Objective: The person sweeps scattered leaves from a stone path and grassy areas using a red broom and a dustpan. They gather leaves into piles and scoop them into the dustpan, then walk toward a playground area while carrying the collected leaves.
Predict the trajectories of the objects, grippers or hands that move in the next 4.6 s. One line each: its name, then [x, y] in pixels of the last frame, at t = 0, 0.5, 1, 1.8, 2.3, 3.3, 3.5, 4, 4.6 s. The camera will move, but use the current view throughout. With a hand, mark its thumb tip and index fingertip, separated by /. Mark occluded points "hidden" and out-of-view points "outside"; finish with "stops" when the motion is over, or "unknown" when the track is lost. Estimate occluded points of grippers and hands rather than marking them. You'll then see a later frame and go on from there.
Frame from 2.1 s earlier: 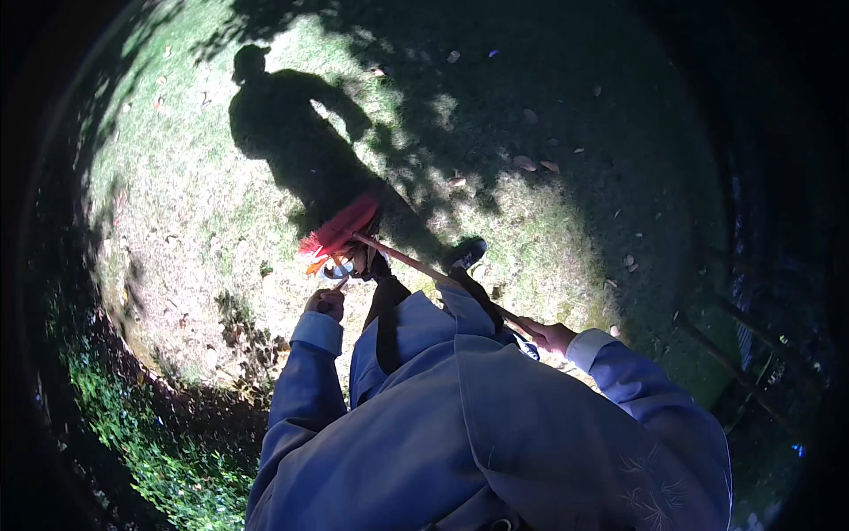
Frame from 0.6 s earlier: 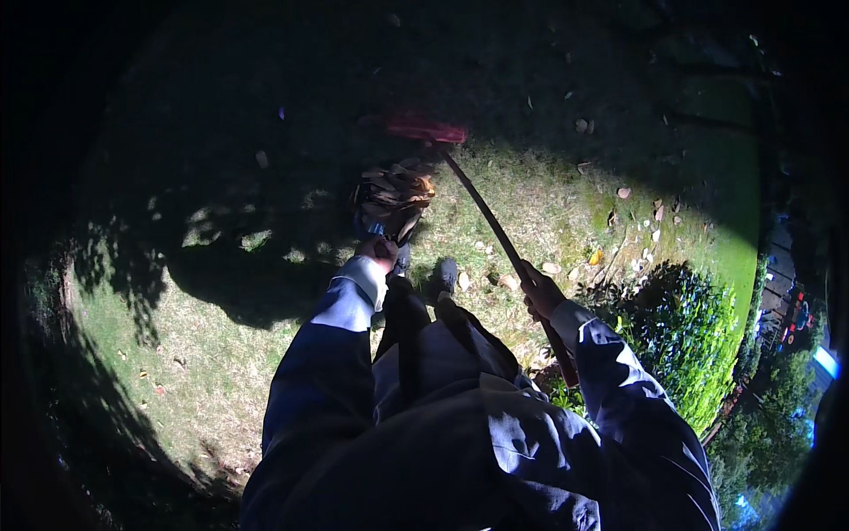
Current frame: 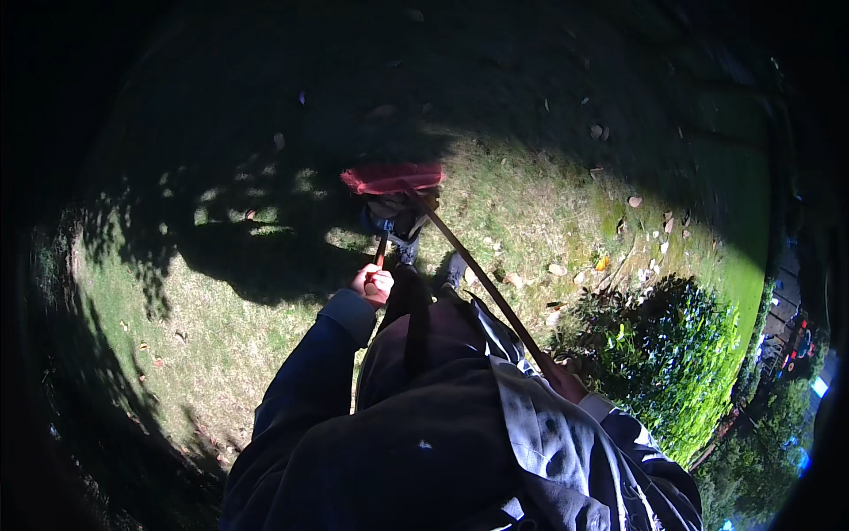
red broom: [452, 239] [416, 266] [422, 244] [556, 189] [691, 188] [741, 228] [749, 235] [757, 225] [767, 216]
dustpan with orange handle: [387, 226] [358, 273] [352, 267] [470, 122] [655, 126] [751, 209] [759, 217] [770, 213] [773, 206]
pile of dry brown leaves: [398, 206] [366, 254] [359, 237] [499, 115] [666, 125] [754, 212] [761, 220] [771, 215] [774, 206]
left hand: [376, 266]/[374, 273] [362, 304]/[359, 311] [351, 279]/[349, 286] [424, 167]/[420, 171] [645, 132]/[644, 133] [747, 197]/[748, 195] [754, 208]/[755, 205] [766, 209]/[767, 207] [773, 203]/[773, 203]
right hand: [545, 380]/[542, 355] [549, 362]/[539, 340] [507, 314]/[499, 293] [579, 313]/[578, 291] [667, 284]/[669, 265] [726, 277]/[725, 272] [737, 277]/[736, 273] [752, 262]/[750, 259] [764, 247]/[763, 244]

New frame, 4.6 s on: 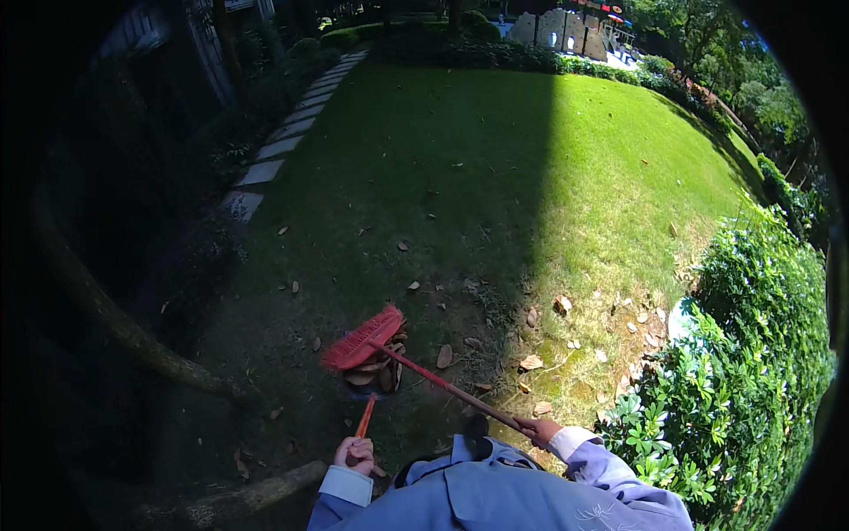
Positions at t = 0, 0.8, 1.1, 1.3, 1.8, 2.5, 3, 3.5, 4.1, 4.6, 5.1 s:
red broom: [424, 373] [370, 207] [362, 168] [357, 150] [356, 129] [368, 88] [375, 79] [391, 66] [424, 71] [411, 78] [406, 60]
dustpan with orange handle: [373, 393] [333, 204] [339, 168] [336, 150] [335, 124] [355, 86] [361, 77] [380, 69] [390, 63] [381, 64] [375, 64]
pile of dry brown leaves: [375, 369] [334, 193] [340, 159] [337, 142] [336, 120] [357, 83] [363, 74] [384, 66] [393, 61] [386, 62] [379, 62]
left hand: [355, 435]/[352, 442] [321, 227]/[317, 232] [325, 185]/[324, 188] [323, 162]/[322, 164] [328, 131]/[327, 132] [346, 90]/[345, 91] [356, 81]/[355, 81] [370, 70]/[368, 71] [379, 64]/[380, 64] [370, 63]/[372, 64] [364, 64]/[366, 64]
right hand: [521, 432]/[513, 419] [435, 227]/[430, 223] [414, 184]/[411, 182] [403, 159]/[400, 158] [390, 130]/[388, 129] [393, 91]/[393, 91] [394, 80]/[395, 79] [398, 70]/[400, 70] [418, 69]/[422, 72] [410, 79]/[411, 77] [406, 60]/[405, 60]

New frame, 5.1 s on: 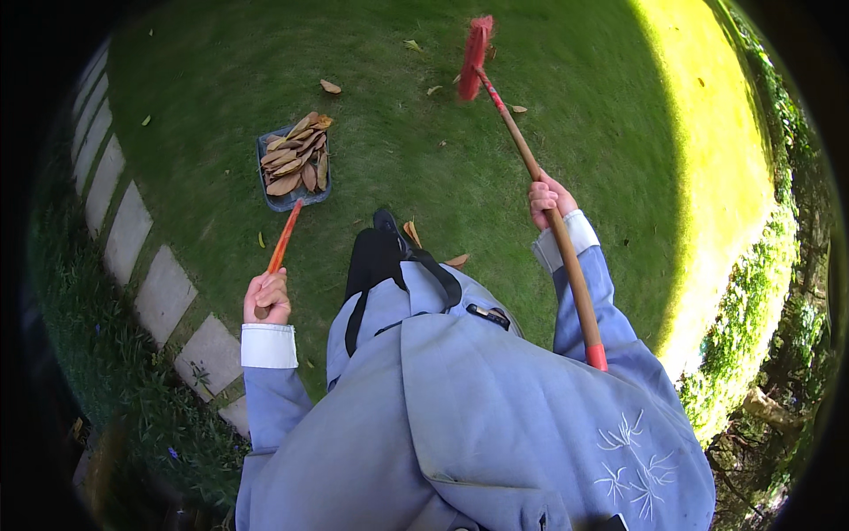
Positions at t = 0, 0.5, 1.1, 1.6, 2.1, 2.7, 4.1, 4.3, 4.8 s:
red broom: [507, 118] [477, 289] [317, 28] outside [444, 9] outside outside outside outside
dustpan with orange handle: [299, 199] [231, 177] [179, 105] [210, 45] outside outside [240, 36] [229, 52] [226, 25]
pile of dry brown leaves: [297, 157] [232, 142] [183, 75] [218, 22] outside outside [226, 27] [221, 36] [238, 4]
left hand: [264, 271]/[276, 268] [204, 231]/[203, 234] [154, 164]/[162, 159] [171, 86]/[172, 85] [184, 29]/[194, 24] [199, 10]/[207, 7] [268, 47]/[270, 51] [259, 62]/[261, 67] [239, 41]/[235, 46]
right hand: [545, 170]/[544, 179] [493, 287]/[480, 283] [337, 10]/[339, 14] outside/[486, 1] [433, 16]/[436, 15] outside outside outside outside

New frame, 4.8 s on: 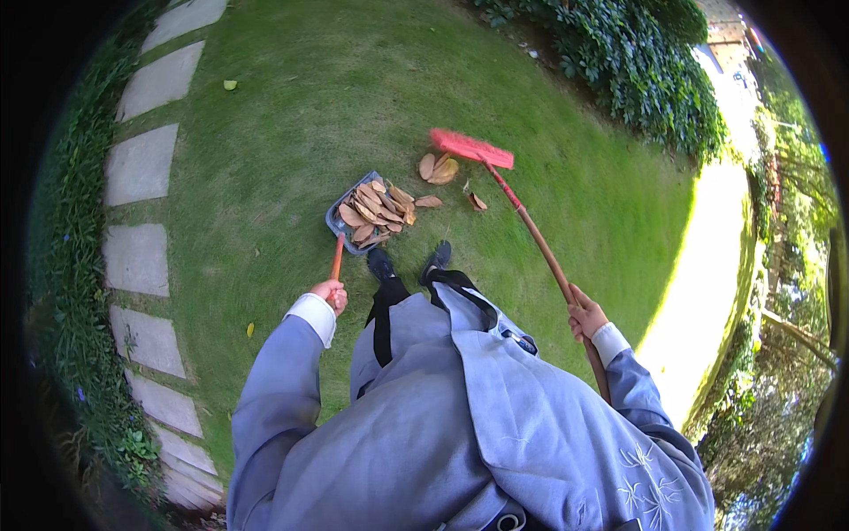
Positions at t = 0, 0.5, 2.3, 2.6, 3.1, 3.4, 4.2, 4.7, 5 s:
red broom: [519, 208] [495, 217] [265, 57] [205, 14] hidden hidden hidden hidden hidden
dustpan with orange handle: [344, 234] [360, 218] [189, 70] [149, 45] hidden hidden hidden hidden hidden
pile of dry brown leaves: [375, 211] [398, 200] [197, 48] [156, 28] hidden hidden hidden hidden hidden
left hand: [342, 284]/[334, 289] [374, 255]/[368, 259] [188, 119]/[187, 128] [149, 78]/[146, 85] unknown
right hand: [570, 308]/[571, 286] [562, 300]/[554, 289] [429, 96]/[410, 75] [304, 1]/outside outside outside unknown

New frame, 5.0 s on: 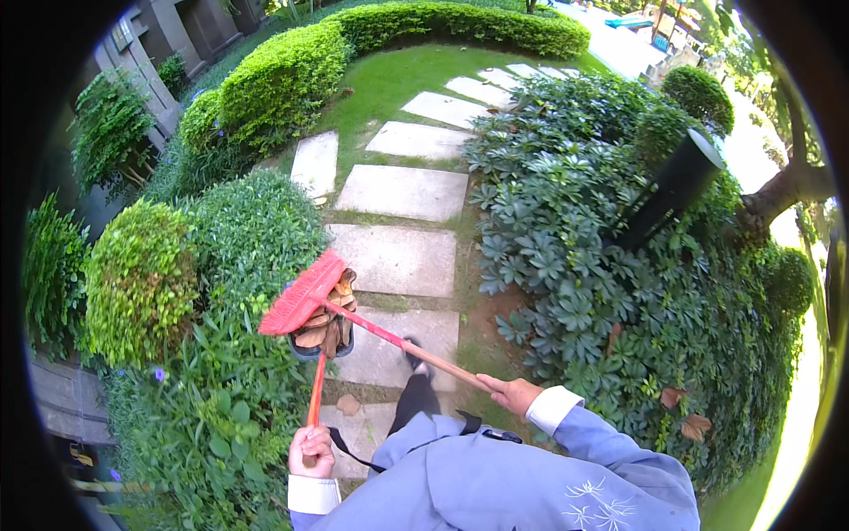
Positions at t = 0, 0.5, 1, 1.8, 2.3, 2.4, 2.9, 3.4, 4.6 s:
red broom: [385, 335] [396, 153] [403, 86] [444, 37] [471, 25] [475, 23] [502, 24] [530, 26] [590, 38]
dustpan with orange handle: [324, 352] [348, 144] [373, 74] [424, 27] [458, 16] [462, 15] [490, 15] [519, 16] [582, 29]
pile of dry brown leaves: [326, 324] [356, 129] [377, 67] [429, 24] [462, 14] [465, 13] [494, 14] [523, 15] [586, 30]
left hand: [307, 427]/[306, 437] [317, 186]/[314, 190] [356, 87]/[354, 88] [408, 31]/[406, 31] [444, 15]/[443, 15] [448, 14]/[447, 14] [479, 14]/[477, 13] [508, 15]/[507, 14] [572, 26]/[571, 25]
right hand: [495, 399]/[482, 377] [470, 207]/[466, 196] [456, 106]/[452, 103] [469, 50]/[469, 49] [493, 36]/[492, 36] [498, 34]/[497, 34] [519, 34]/[519, 34] [543, 35]/[544, 35] [594, 44]/[595, 45]

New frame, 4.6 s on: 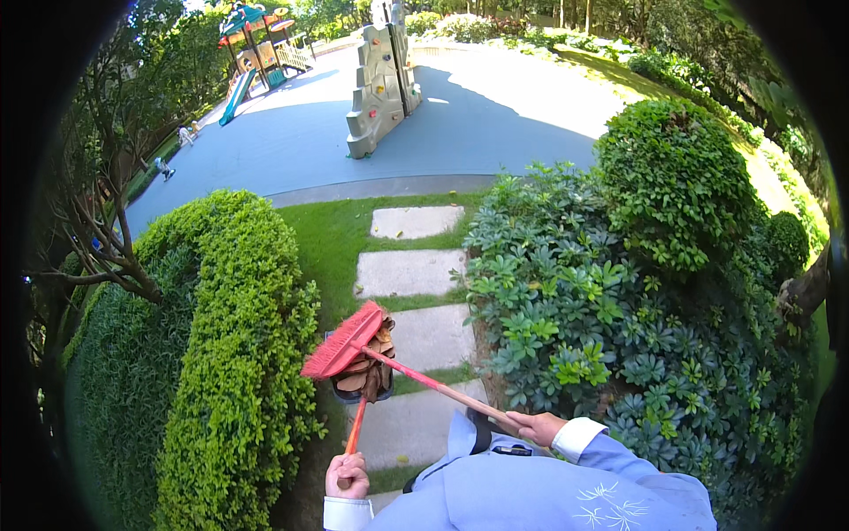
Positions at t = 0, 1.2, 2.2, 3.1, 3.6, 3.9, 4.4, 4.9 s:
red broom: [413, 374] [362, 167] [323, 137] [286, 136] [264, 135] [250, 138] [230, 152] [213, 155]
dustpan with orange handle: [363, 397] [336, 163] [307, 136] [276, 135] [256, 134] [244, 136] [224, 150] [208, 152]
pile of dry brown leaves: [365, 370] [339, 155] [307, 132] [274, 134] [254, 132] [241, 136] [222, 151] [206, 152]
left hand: [345, 455]/[342, 463] [327, 179]/[325, 181] [305, 143]/[304, 143] [277, 137]/[277, 138] [256, 136]/[256, 136] [244, 137]/[244, 137] [225, 151]/[225, 151] [208, 152]/[208, 152]
right hand: [519, 431]/[508, 413] [407, 177]/[405, 175] [353, 131]/[351, 132] [310, 125]/[306, 127] [286, 124]/[284, 126] [270, 126]/[267, 129] [247, 138]/[245, 141] [229, 143]/[227, 146]

